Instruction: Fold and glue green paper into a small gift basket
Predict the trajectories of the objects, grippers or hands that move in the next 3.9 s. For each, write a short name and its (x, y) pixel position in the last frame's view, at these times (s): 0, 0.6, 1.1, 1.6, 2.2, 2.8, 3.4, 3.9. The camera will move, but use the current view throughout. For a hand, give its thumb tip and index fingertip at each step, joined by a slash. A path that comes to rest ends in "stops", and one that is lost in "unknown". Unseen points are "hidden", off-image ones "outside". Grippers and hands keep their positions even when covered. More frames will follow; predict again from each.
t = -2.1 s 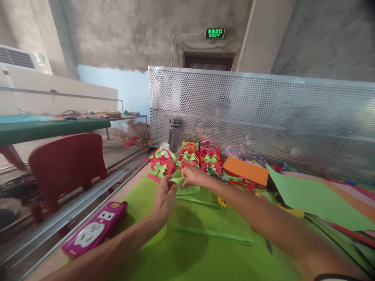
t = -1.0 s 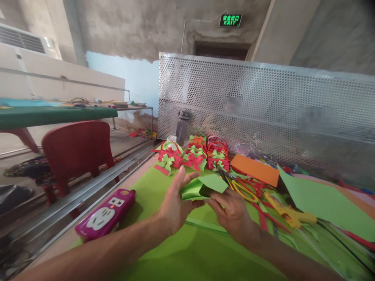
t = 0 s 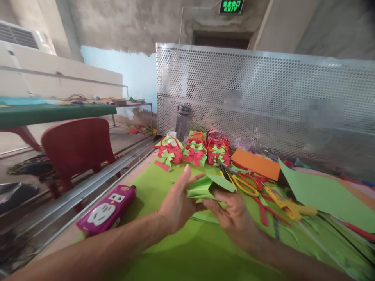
folded green paper basket: (209, 187) (217, 185) (215, 187) (216, 187) (218, 189) (219, 186) (221, 184) (221, 182)
left hand: (191, 168)/(209, 176) (203, 189)/(213, 174) (207, 191)/(215, 176) (200, 183)/(218, 179) (207, 196)/(215, 179) (205, 196)/(220, 182) (207, 194)/(218, 182) (208, 193)/(216, 181)
right hand: (204, 202)/(193, 199) (208, 205)/(197, 197) (206, 208)/(197, 207) (208, 205)/(195, 201) (208, 209)/(197, 205) (213, 203)/(200, 196) (213, 199)/(202, 196) (212, 197)/(203, 201)

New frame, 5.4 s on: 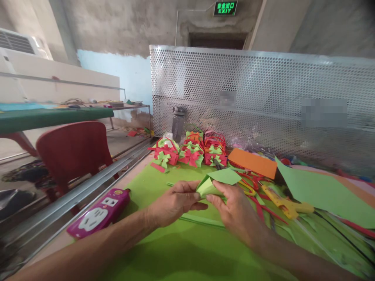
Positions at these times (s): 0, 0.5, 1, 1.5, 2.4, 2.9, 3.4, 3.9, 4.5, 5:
folded green paper basket: (214, 183) (215, 184) (213, 185) (214, 183) (202, 178) (210, 199) (217, 214) (223, 211) (212, 205) (209, 205)
left hand: (203, 197)/(214, 187) (205, 193)/(210, 189) (205, 191)/(213, 189) (211, 195)/(217, 192) (191, 175)/(196, 178) (199, 185)/(205, 189) unknown
right hand: (208, 194)/(206, 196) (207, 196)/(207, 199) (208, 199)/(202, 193) (206, 196)/(205, 203) (207, 202)/(204, 189) (240, 210)/(238, 186) (240, 220)/(233, 204) (237, 208)/(229, 197) (225, 215)/(220, 201) (228, 220)/(219, 201)

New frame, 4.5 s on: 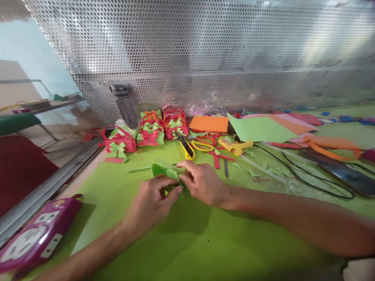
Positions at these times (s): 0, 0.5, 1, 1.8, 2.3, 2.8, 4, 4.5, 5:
folded green paper basket: (168, 174) (166, 175) (162, 168) (160, 170) (161, 171) (161, 171) (164, 166) (159, 166) (163, 168)
left hand: (180, 188)/(178, 197) (177, 189)/(171, 203) (172, 178)/(168, 195) (174, 182)/(163, 199) (173, 178)/(169, 197) (175, 179)/(167, 197) (173, 179)/(180, 181) (168, 174)/(172, 178) unknown
right hand: (181, 177)/(176, 168) (186, 179)/(176, 168) (182, 181)/(177, 169) (182, 182)/(176, 179) (181, 183)/(176, 178) (182, 181)/(175, 178) (182, 176)/(179, 174) (183, 177)/(182, 182) (186, 189)/(169, 183)

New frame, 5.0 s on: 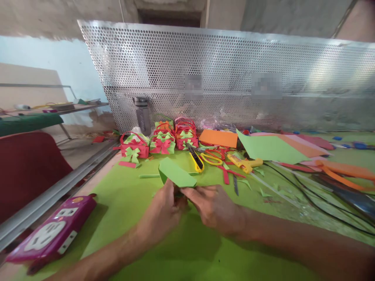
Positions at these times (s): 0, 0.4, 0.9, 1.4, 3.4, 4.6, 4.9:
folded green paper basket: (176, 177) (180, 179) (188, 169) (189, 182) (188, 185) (177, 172) (174, 169)
right hand: (197, 201)/(181, 193) (202, 194)/(196, 197) (204, 178)/(206, 182) (205, 185)/(206, 189) (223, 190)/(209, 192) (213, 167)/(212, 164) (240, 161)/(239, 154)

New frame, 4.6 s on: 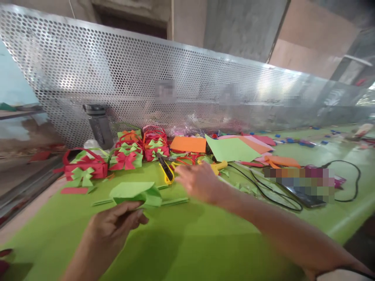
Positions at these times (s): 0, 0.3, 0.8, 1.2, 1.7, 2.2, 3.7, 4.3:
folded green paper basket: (139, 194) (135, 191) (133, 186) (130, 188) (122, 187) (122, 188) (127, 199) (127, 199)
yellow hot glue gun: (217, 167) (208, 167) (207, 169) (206, 143) (190, 173) (187, 190) (195, 163) (200, 164)
long green paper strip: (167, 203) (167, 203) (167, 203) (167, 203) (167, 203) (167, 203) (183, 202) (187, 186)
right hand: (179, 180)/(179, 176) (209, 166)/(208, 160) (209, 170)/(208, 165) (204, 153)/(202, 151) (197, 181)/(182, 187) (195, 208)/(182, 210) (192, 172)/(197, 170) (188, 180)/(191, 176)

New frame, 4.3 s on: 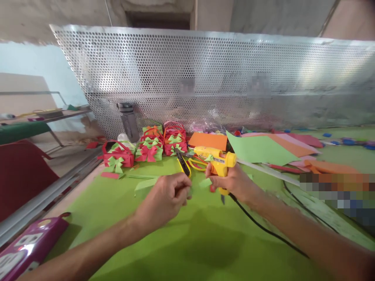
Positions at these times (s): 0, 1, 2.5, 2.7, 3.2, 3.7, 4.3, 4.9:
yellow hot glue gun: (218, 162) (215, 169) (224, 161) (234, 156) (224, 166) (215, 175) (217, 174) (218, 172)
long green paper strip: (202, 184) (179, 170) (182, 176) (172, 157) (161, 167) (169, 152) (173, 136) (214, 148)
right hand: (204, 178)/(208, 174) (202, 178)/(207, 176) (211, 173)/(210, 171) (212, 170)/(213, 167) unknown

